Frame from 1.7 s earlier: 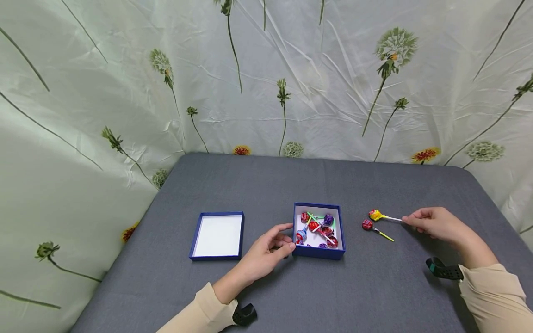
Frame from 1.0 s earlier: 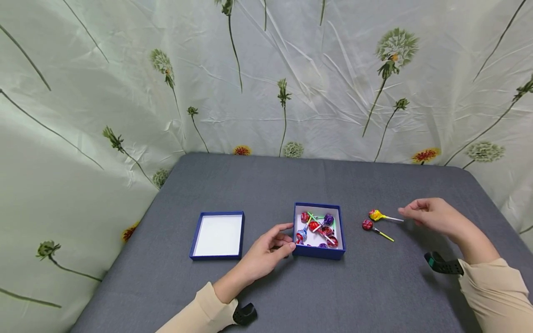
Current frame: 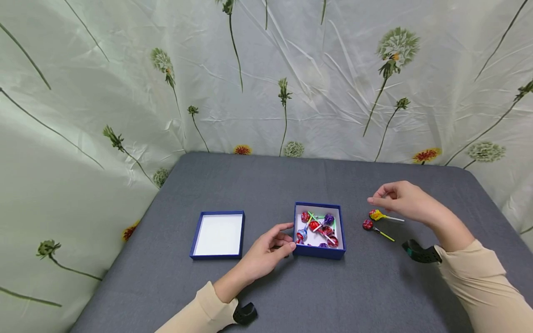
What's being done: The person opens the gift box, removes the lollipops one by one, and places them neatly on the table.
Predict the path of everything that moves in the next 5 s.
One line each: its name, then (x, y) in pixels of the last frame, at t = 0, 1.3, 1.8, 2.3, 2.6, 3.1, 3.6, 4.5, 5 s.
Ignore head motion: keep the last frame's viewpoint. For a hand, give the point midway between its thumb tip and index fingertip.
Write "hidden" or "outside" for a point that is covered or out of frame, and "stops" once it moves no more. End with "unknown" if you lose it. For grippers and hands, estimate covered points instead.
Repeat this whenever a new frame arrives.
right hand: (370, 204) (321, 220) (314, 227) (312, 230) (312, 233) (313, 231) (315, 228) (326, 219) (330, 214)

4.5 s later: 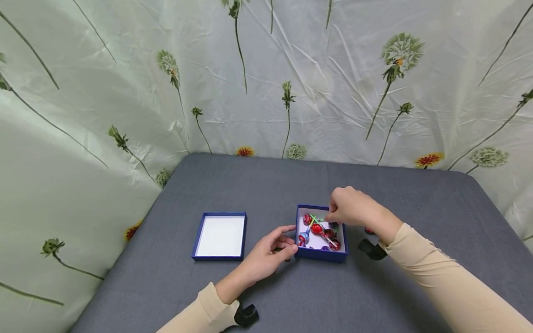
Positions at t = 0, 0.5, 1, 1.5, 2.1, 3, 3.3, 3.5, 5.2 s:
purple lollipop with white stick: (326, 225) (325, 223) (325, 219) (326, 213) (332, 211) (353, 217) (359, 221) (364, 223) (394, 254)
right hand: (329, 221) (332, 217) (338, 212) (343, 208) (352, 207) (378, 214) (387, 218) (392, 221) (423, 255)

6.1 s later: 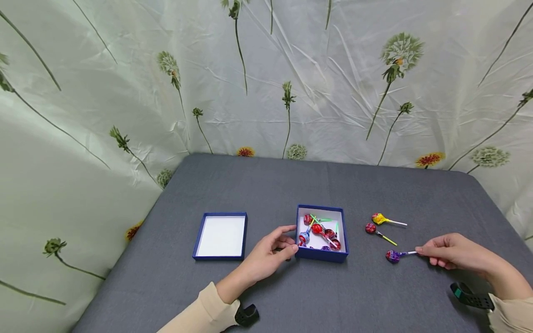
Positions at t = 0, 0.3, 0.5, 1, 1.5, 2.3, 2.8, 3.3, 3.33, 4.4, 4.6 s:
right hand: (424, 257) (424, 257) (424, 256) (425, 254) (422, 241) (397, 223) (380, 219) (360, 219) (359, 219) (331, 234) (329, 239)

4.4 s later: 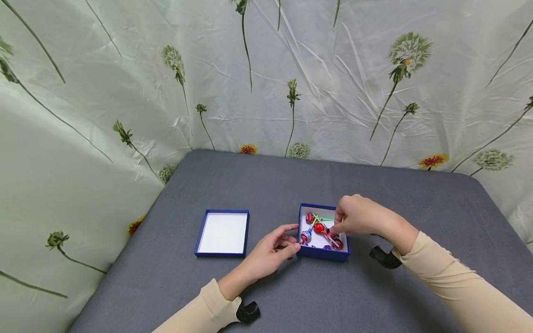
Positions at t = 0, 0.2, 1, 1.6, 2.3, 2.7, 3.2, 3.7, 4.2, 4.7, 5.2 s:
bright red lollipop with white stick: (320, 228) (320, 228) (320, 228) (320, 228) (318, 227) (319, 228) (318, 229) (319, 224) (318, 216) (322, 212) (330, 208)
right hand: (334, 233) (332, 238) (330, 243) (330, 240) (329, 237) (330, 234) (331, 232) (336, 228) (337, 222) (339, 216) (347, 211)

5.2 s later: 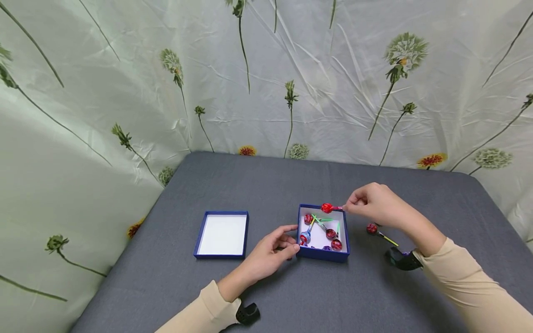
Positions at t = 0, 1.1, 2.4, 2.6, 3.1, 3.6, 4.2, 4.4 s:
bright red lollipop with white stick: (328, 208) (345, 203) (355, 213) (356, 214) (356, 210) stops
right hand: (345, 211) (362, 207) (373, 213) (374, 214) (373, 209) stops

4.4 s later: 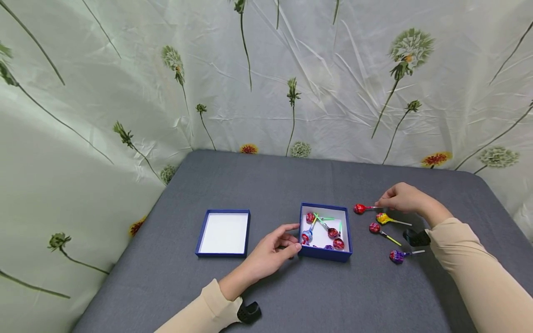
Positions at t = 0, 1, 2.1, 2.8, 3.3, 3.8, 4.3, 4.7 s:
right hand: (378, 208) (368, 200) (340, 203) (322, 216) (317, 223) (317, 227) stops

